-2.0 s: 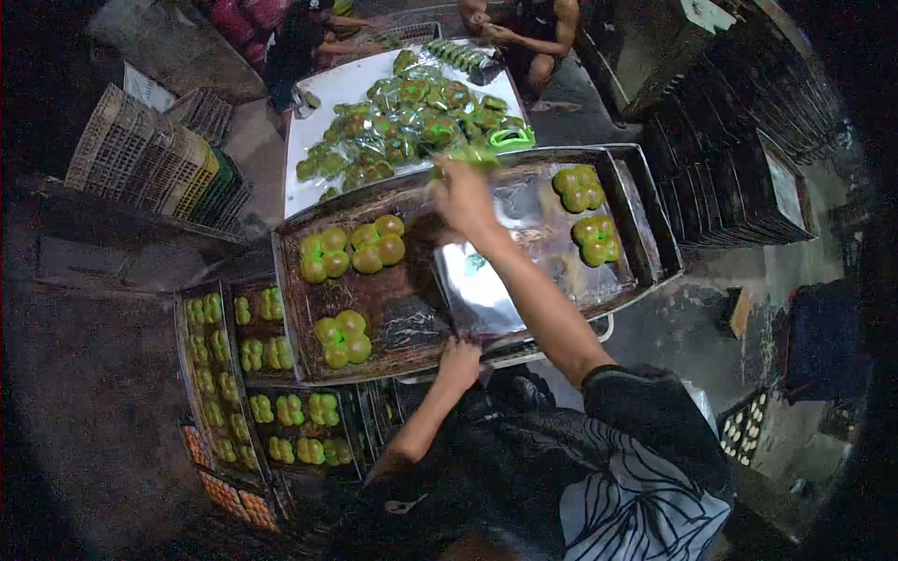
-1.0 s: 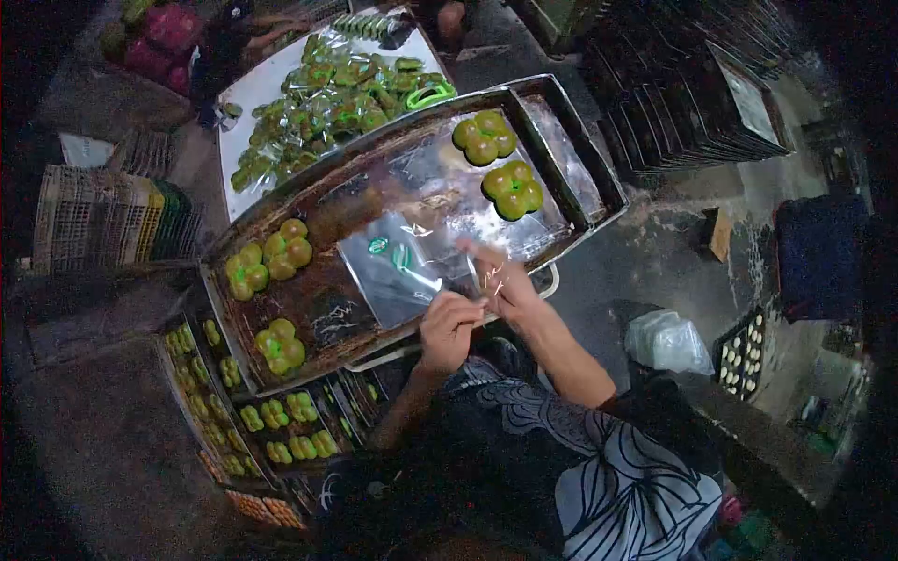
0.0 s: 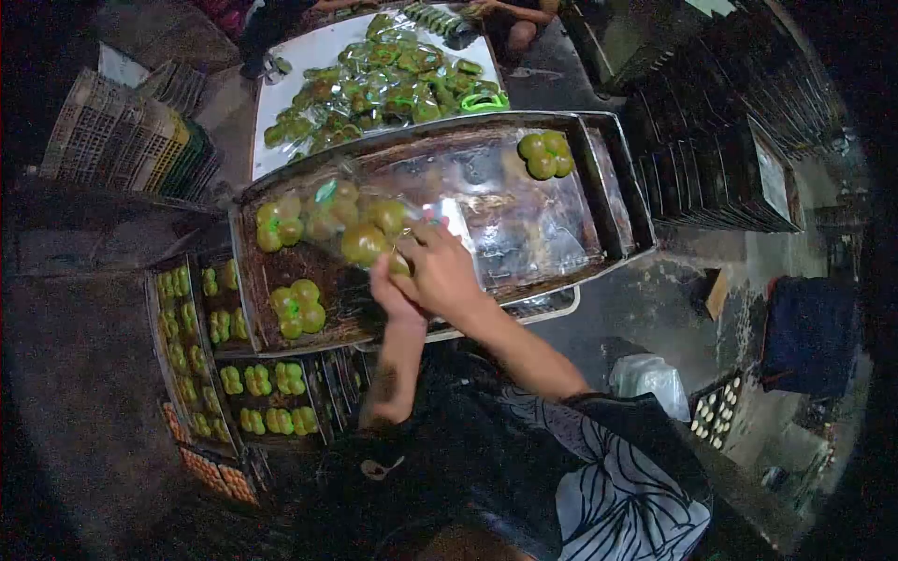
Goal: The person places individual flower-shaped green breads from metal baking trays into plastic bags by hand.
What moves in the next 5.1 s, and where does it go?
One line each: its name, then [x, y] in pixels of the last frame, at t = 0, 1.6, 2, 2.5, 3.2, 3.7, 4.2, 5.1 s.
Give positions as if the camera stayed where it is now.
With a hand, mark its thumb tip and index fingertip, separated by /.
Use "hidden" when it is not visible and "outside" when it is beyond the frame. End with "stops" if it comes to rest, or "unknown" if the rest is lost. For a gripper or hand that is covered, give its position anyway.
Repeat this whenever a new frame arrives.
green flower-shaped bread: [546, 154] [546, 154] [372, 218] [378, 238] hidden hidden hidden hidden
green flower-shaped bread: [331, 210] [331, 210] [331, 210] [331, 210] [331, 210] [318, 211] [300, 243] hidden
clear plastic bag with green logo: hidden [379, 225] [310, 228] [373, 238] hidden hidden hidden hidden
clear plastic bag with green logo: hidden hidden hidden hidden [379, 268] [243, 297] [288, 238] hidden
left hand: [369, 252]/[393, 214] [386, 224]/[387, 213] [321, 244]/[322, 212] [400, 271]/[415, 260] [427, 301]/[426, 293] [229, 294]/[236, 273] [300, 266]/[318, 239] [405, 305]/[401, 299]
right hand: [398, 278]/[399, 244] [477, 207]/[491, 187] [399, 255]/[380, 229] [410, 253]/[413, 232] [440, 247]/[415, 253] [319, 237]/[304, 201] [316, 269]/[307, 234] [406, 284]/[399, 281]

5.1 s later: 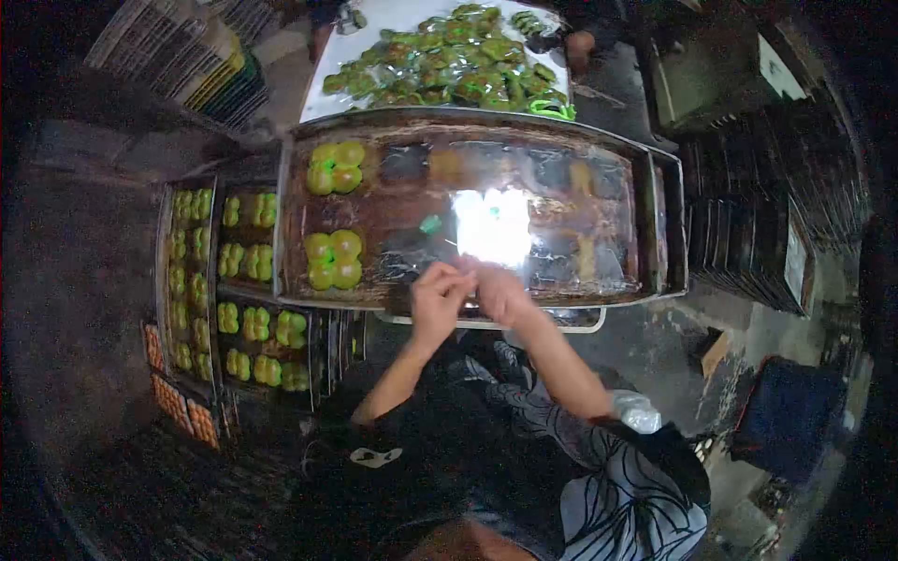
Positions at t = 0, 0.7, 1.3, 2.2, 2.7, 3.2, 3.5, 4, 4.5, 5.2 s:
green flower-shaped bread: [334, 259] [303, 240] [418, 236] [437, 261] hidden hidden hidden hidden hidden hidden
green flower-shaped bread: [335, 167] [335, 167] [335, 167] [335, 167] [335, 167] [335, 167] [335, 167] [305, 180] [412, 204] hidden
stack of clear plastic bags: [492, 236] [492, 236] [492, 236] [492, 236] [492, 236] [492, 236] [492, 236] [492, 236] [492, 236] [508, 222]
clear plastic bag with green logo: [443, 245] [239, 264] [414, 235] [430, 255] hidden hidden hidden hidden hidden hidden
clear plastic bag with green logo: hidden hidden hidden hidden hidden [454, 231] [296, 215] [255, 175] [404, 198] hidden
left hand: [470, 283]/[468, 276] [238, 277]/[243, 252] [421, 254]/[432, 241] [409, 264]/[439, 242] [484, 301]/[487, 287] [477, 284]/[474, 275] [290, 233]/[302, 208] [256, 196]/[261, 173] [401, 239]/[407, 226] [310, 366]/[321, 347]
right hand: [473, 262]/[462, 257] [307, 256]/[307, 221] [444, 230]/[467, 215] [474, 283]/[479, 260] [486, 339]/[480, 326] [478, 256]/[473, 260] [330, 229]/[329, 208] [287, 214]/[275, 186] [437, 189]/[443, 174] [505, 220]/[528, 200]

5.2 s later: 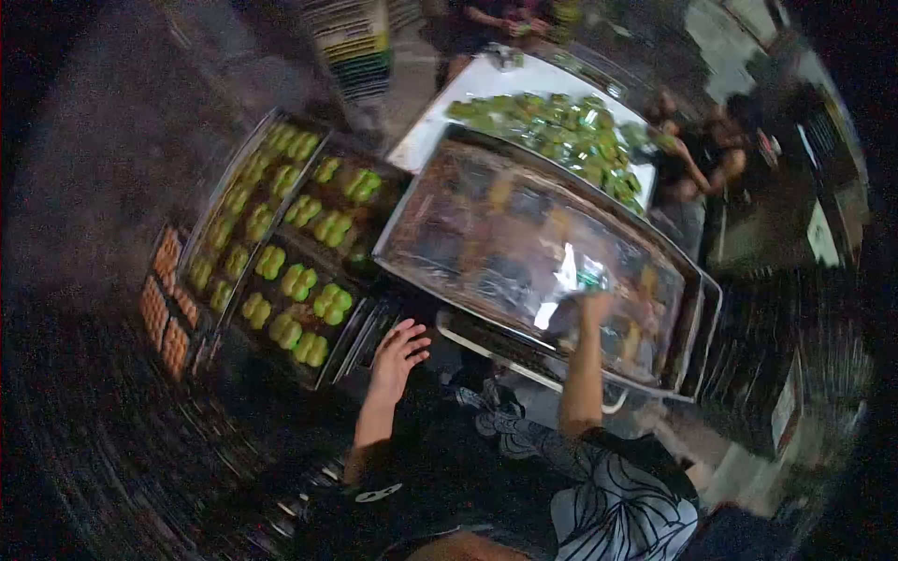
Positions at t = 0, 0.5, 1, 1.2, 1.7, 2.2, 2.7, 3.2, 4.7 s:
stack of clear plastic bags: [578, 292] [262, 309] [297, 386] [314, 373] [292, 358] [369, 311] [505, 285] [627, 357] [601, 310]
metal baking tray of green breads: [250, 210] [250, 210] [276, 233] [306, 247] [356, 214] [600, 258] [587, 273] [578, 280] [578, 280]
green flower-shaped bread: hidden [210, 220] [266, 236] [308, 243] [326, 243] [619, 310] [601, 320] [593, 313] [548, 221]
green flower-shaped bread: hidden [194, 251] [247, 275] [286, 296] [273, 288] [532, 274] [538, 287] [537, 288] [523, 276]
green flower-shaped bread: hidden [181, 276] [230, 308] [269, 332] [237, 319] [458, 250] [468, 258] [476, 263] [476, 263]
green flower-shaped bread: hidden [178, 228] [220, 245] [230, 240] [269, 222] [577, 203] [573, 219] stops
green flower-shaped bread: hidden [190, 202] [238, 210] [253, 204] [313, 184] [640, 229] [625, 246] stops
green flower-shaped bread: hidden [225, 187] [288, 193] [330, 199] [400, 185] [686, 336] [653, 345] stops
left hand: [403, 331]/[411, 321] [285, 331]/[287, 328] [271, 386]/[283, 383] [252, 373]/[263, 367] [251, 322]/[265, 310] [351, 318]/[356, 298] [479, 280]/[504, 279] [595, 313]/[586, 295] [428, 253]/[414, 241]
right hand: [579, 289]/[603, 280] [236, 291]/[249, 277] [291, 230]/[309, 221] [340, 212]/[343, 223] [382, 242]/[391, 241] [656, 362]/[653, 357] [622, 362]/[649, 387] [635, 376]/[635, 370] [522, 299]/[534, 267]

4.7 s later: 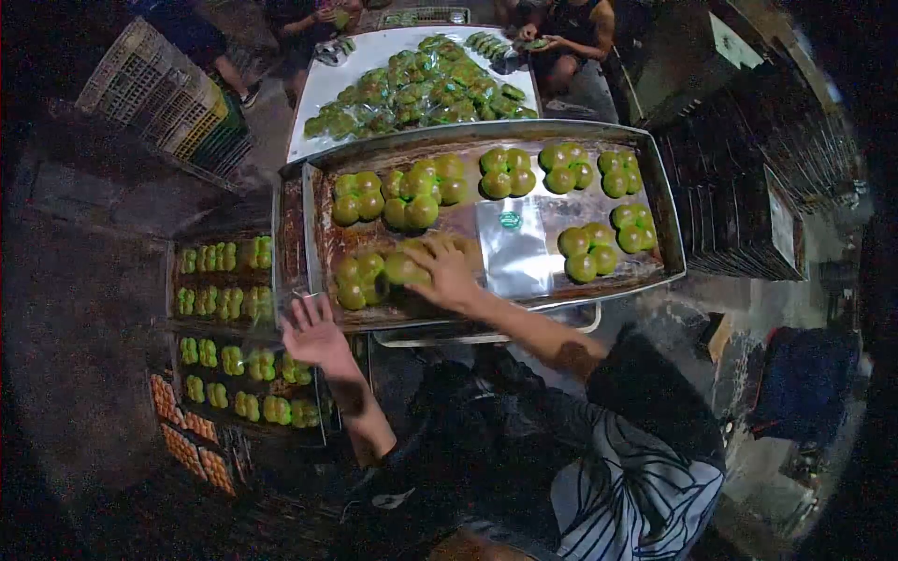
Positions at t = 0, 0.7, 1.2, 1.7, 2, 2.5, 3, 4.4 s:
green flower-shaped bread: [410, 201] [410, 201] [410, 201] [410, 201] [381, 234] [425, 251] hidden hidden
green flower-shaped bread: [414, 264] [497, 215] hidden hidden hidden hidden hidden hidden
clear plastic bag with green logo: [288, 306] [509, 210] hidden hidden hidden hidden hidden hidden
clear plastic bag with green logo: hidden hidden [511, 274] [336, 279] [302, 277] [415, 233] hidden hidden
clear plastic bag with green logo: hidden hidden hidden hidden hidden hidden [477, 273] [314, 261]
left hand: [290, 316]/[286, 304] [538, 297]/[519, 270] [515, 312]/[514, 303] [320, 280]/[324, 269] [279, 294]/[282, 282] [409, 251]/[424, 231] [487, 315]/[485, 301] [319, 280]/[327, 250]
right hand: [411, 294]/[405, 258] [513, 181]/[517, 166] [520, 309]/[526, 303] [402, 252]/[387, 210] [382, 258]/[379, 231] [458, 280]/[471, 244] [493, 324]/[492, 325] [356, 316]/[357, 285]

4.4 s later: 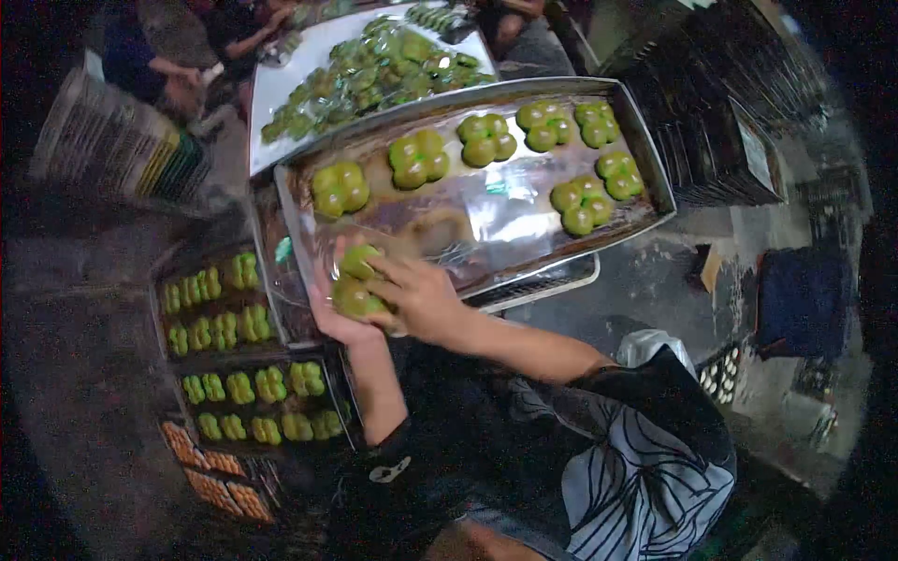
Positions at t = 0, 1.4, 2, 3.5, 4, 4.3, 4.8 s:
green flower-shaped bread: [418, 157] [418, 157] [395, 220] hidden hidden hidden hidden
green flower-shaped bread: [485, 139] [485, 139] [485, 139] [485, 139] [412, 214] [424, 203] hidden
clear plastic bag with green logo: hidden [333, 237] [379, 204] hidden hidden hidden hidden
clear plastic bag with green logo: hidden hidden hidden [369, 214] [376, 181] [431, 196] hidden
left hand: [325, 285]/[326, 251] [340, 243]/[339, 232] [396, 232]/[404, 193] [375, 208]/[375, 198] [379, 202]/[385, 166] [462, 220]/[468, 214] [358, 303]/[362, 288]
right hand: [376, 315]/[371, 282] [402, 205]/[417, 175] [423, 248]/[421, 210] [447, 183]/[461, 158] [428, 238]/[423, 196] [477, 214]/[480, 182] [551, 250]/[564, 218]

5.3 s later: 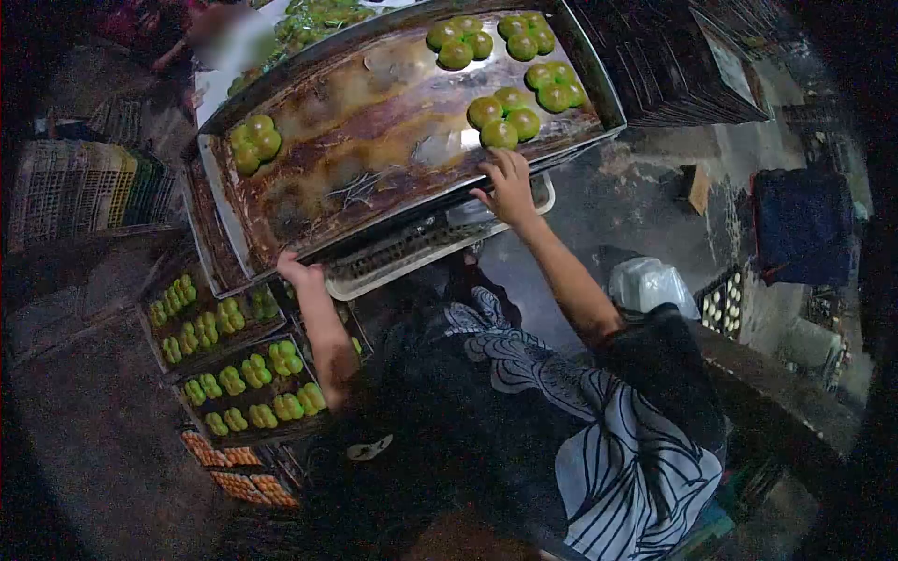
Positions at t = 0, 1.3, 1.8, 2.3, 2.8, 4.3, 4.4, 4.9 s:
green flower-shaped bread: [504, 118] [504, 118] [504, 118] [504, 118] [504, 118] [504, 118] [502, 111] [342, 121]
stack of clear plastic bags: [477, 210] [496, 186] [513, 186] [529, 187] [446, 153] [379, 108] stops
clear plastic bag with green logo: hidden hidden hidden hidden hidden [332, 154] [301, 160] [310, 114]
left hand: [289, 250]/[290, 250] [361, 327]/[361, 322] [367, 318]/[365, 312] [421, 272]/[423, 256] [425, 151]/[423, 148] [351, 153]/[352, 141] [303, 165]/[308, 152] [327, 141]/[342, 121]
right hand: [477, 186]/[488, 166] [492, 154]/[491, 143] [532, 162]/[527, 156] [561, 192]/[568, 201] [554, 110]/[504, 116] [429, 161]/[448, 126] [482, 123]/[498, 92] [354, 166]/[353, 132]

